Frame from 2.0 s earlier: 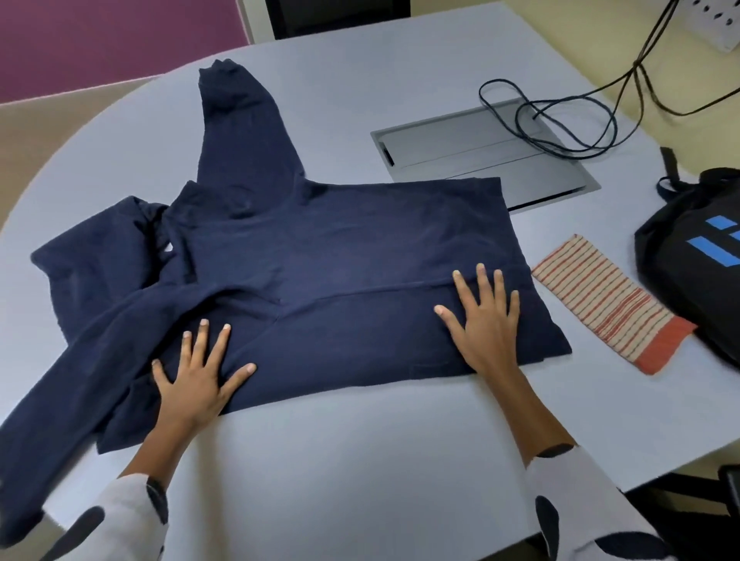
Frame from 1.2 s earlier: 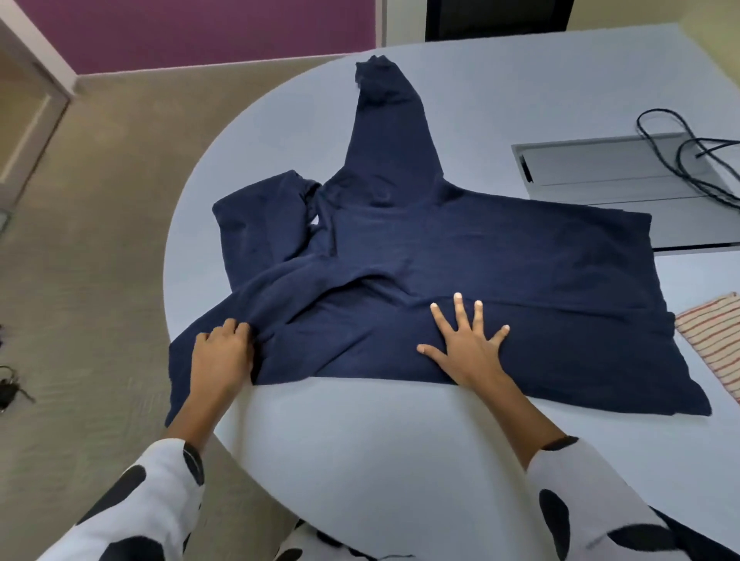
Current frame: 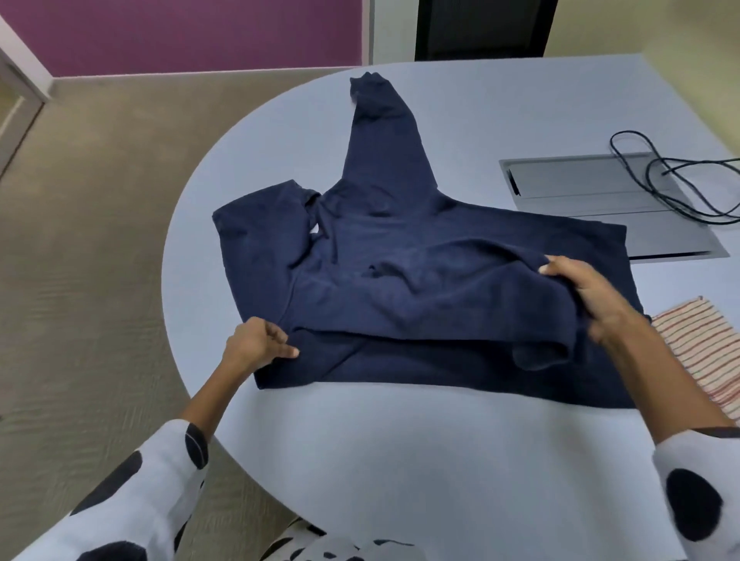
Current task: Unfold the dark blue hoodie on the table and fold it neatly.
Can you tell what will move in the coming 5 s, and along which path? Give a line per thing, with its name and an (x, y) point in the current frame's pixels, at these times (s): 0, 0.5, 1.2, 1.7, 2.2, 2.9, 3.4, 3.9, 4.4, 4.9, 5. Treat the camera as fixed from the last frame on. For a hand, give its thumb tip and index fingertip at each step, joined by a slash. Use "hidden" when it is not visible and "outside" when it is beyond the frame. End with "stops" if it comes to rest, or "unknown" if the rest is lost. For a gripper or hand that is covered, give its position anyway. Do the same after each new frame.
left hand: (303, 355)/(281, 348) (274, 309)/(277, 309) (311, 297)/(318, 293) (320, 303)/(324, 291) (326, 276)/(325, 275) (302, 324)/(309, 297) (363, 309)/(366, 294) (393, 340)/(370, 301) (432, 350)/(435, 314) (429, 342)/(410, 294) (421, 338)/(399, 290)
right hand: (534, 264)/(531, 270) (550, 326)/(538, 325) (591, 402)/(601, 391) (612, 356)/(626, 369) (659, 287)/(672, 273) (663, 368)/(674, 346) (645, 358)/(659, 348) (651, 355)/(646, 357) (437, 338)/(453, 312) (560, 357)/(599, 342) (558, 357)/(597, 341)

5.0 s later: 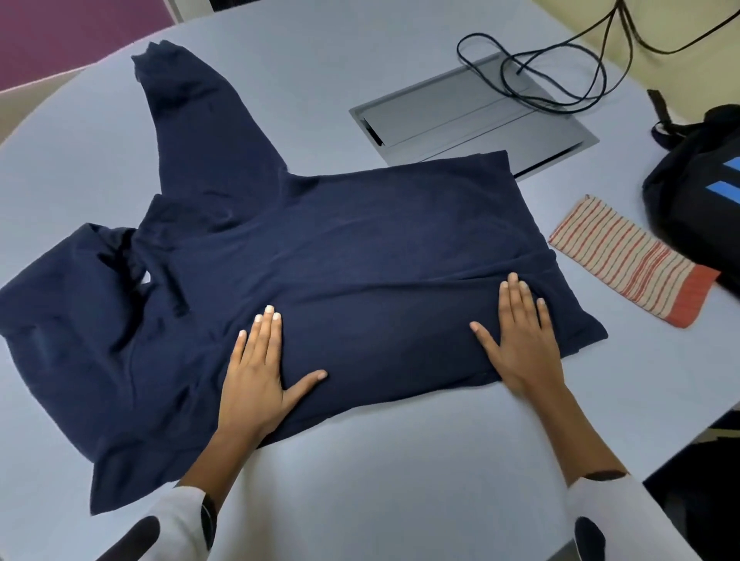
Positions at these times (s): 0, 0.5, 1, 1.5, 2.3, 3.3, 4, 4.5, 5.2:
dark blue hoodie: (298, 291) (313, 299) (313, 299) (313, 299) (324, 295) (319, 334) (323, 338) (324, 339) (313, 333)
left hand: (321, 368)/(278, 317) (300, 381)/(275, 329) (283, 287)/(276, 262) (239, 221)/(230, 209) (261, 184)/(296, 169) (190, 354)/(222, 300) (339, 294)/(316, 257) (334, 294)/(301, 256) (202, 319)/(192, 294)
right hand: (476, 322)/(509, 285) (461, 296)/(492, 289) (379, 252)/(391, 224) (448, 185)/(448, 164) (514, 167)/(502, 150) (551, 272)/(545, 259) (403, 261)/(413, 225) (459, 234)/(480, 202) (226, 219)/(232, 237)

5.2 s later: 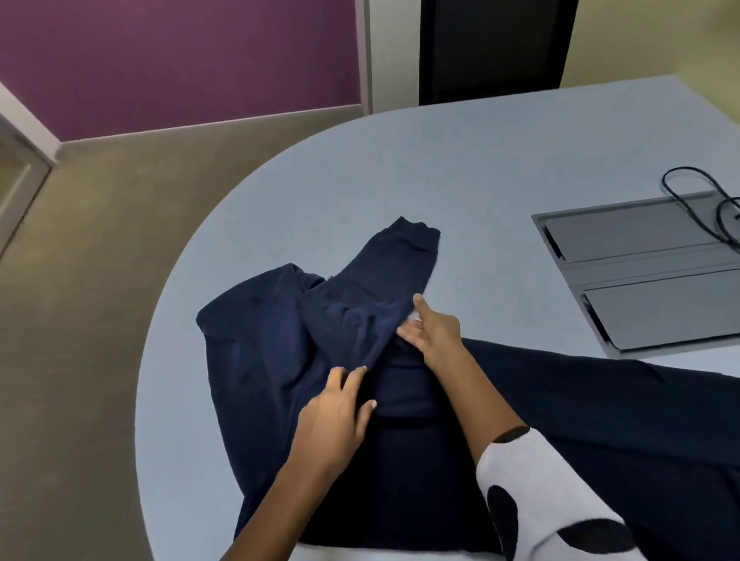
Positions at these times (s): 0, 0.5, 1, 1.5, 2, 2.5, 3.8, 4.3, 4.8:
left hand: (376, 394)/(368, 363) (395, 345)/(380, 318) (405, 396)/(407, 395) (375, 356)/(371, 321) (326, 325)/(325, 311) unknown
right hand: (409, 298)/(407, 315) (367, 394)/(376, 392) (433, 317)/(453, 321) (605, 394)/(588, 370) unknown

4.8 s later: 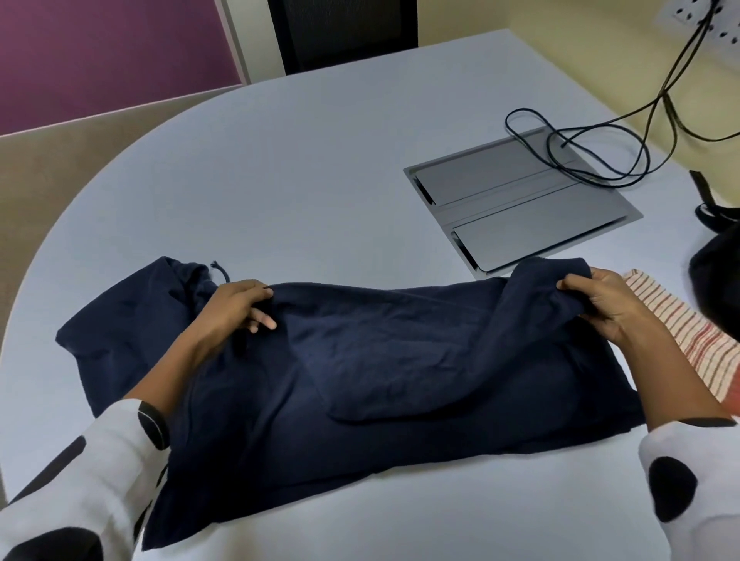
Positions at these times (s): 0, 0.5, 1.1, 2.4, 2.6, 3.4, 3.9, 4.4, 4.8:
dark blue hoodie: (347, 382) (347, 380) (345, 385) (348, 383) (348, 383) (352, 383) (362, 385) (359, 393) (350, 387)
left hand: (268, 293)/(268, 304) (231, 317)/(228, 331) (221, 302)/(209, 319) (309, 355)/(296, 317) (314, 366)/(300, 324) (375, 406)/(341, 333) (290, 397)/(245, 353) (141, 375)/(120, 364) (152, 336)/(138, 360)
right hand: (559, 286)/(556, 279) (515, 294)/(529, 282) (338, 419)/(329, 401) (548, 282)/(556, 293) (549, 300)/(564, 304) (445, 331)/(455, 297) (481, 317)/(498, 283) (290, 406)/(295, 358) (274, 412)/(280, 360)

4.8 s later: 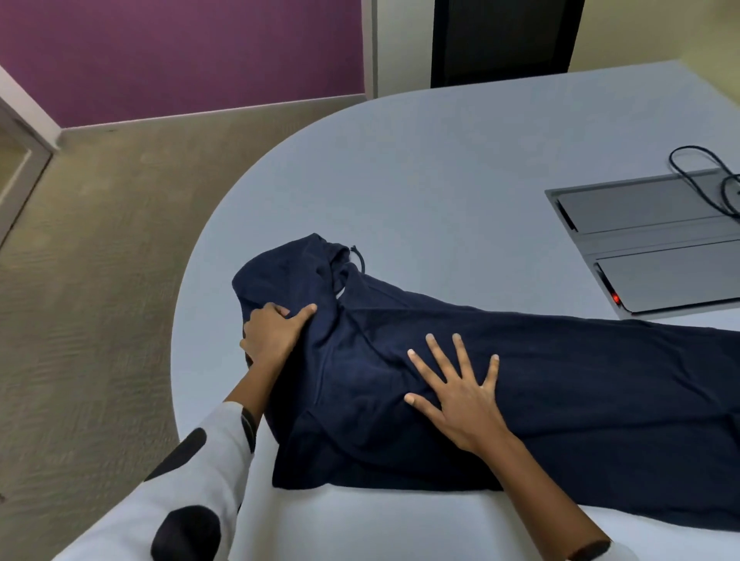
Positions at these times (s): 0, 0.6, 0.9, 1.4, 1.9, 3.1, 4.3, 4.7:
dark blue hoodie: (474, 393) (497, 394) (528, 416) (609, 420) (613, 421) (638, 423) (624, 411) (611, 408)
left hand: (307, 299)/(289, 317) (277, 297)/(262, 300) (326, 295)/(331, 296) (676, 464)/(636, 388) (633, 415)/(599, 399) (563, 491)/(533, 384) (516, 294)/(518, 281) (504, 293)/(494, 306)
right hand: (407, 395)/(411, 349) (421, 404)/(412, 352) (428, 374)/(418, 358) (602, 335)/(585, 319) (704, 376)/(673, 350) outside (542, 320)/(538, 308) (540, 305)/(537, 314)

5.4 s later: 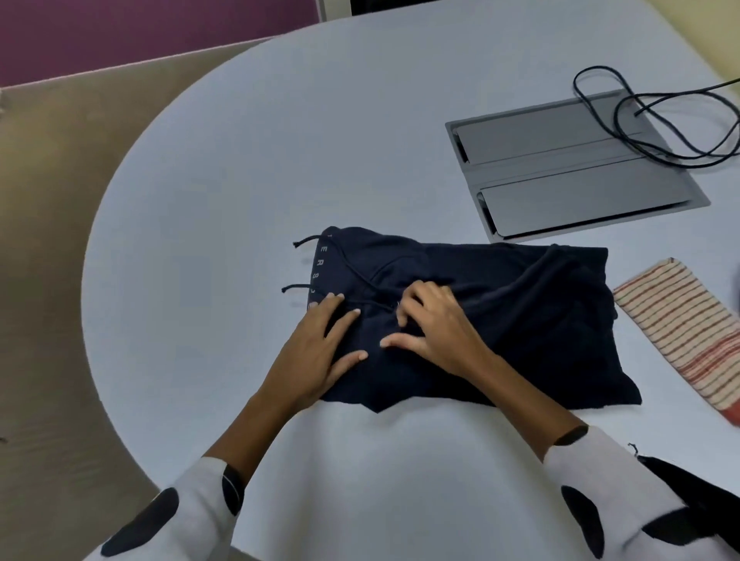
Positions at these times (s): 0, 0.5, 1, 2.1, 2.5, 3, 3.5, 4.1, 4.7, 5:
left hand: (364, 350)/(350, 309) (340, 393)/(348, 345) (400, 380)/(373, 311) (403, 367)/(371, 316) (338, 310)/(352, 256) (403, 303)/(414, 295) (403, 289)/(386, 249) (427, 319)/(410, 287) (398, 305)/(394, 275) (322, 300)/(294, 292)
right hand: (381, 337)/(404, 318) (398, 399)/(419, 372) (433, 335)/(428, 330) (414, 384)/(408, 338) (403, 236)/(401, 217) (401, 247)/(434, 256) (418, 302)/(429, 263) (525, 286)/(573, 262) (505, 285)/(554, 267) (493, 297)/(527, 268)

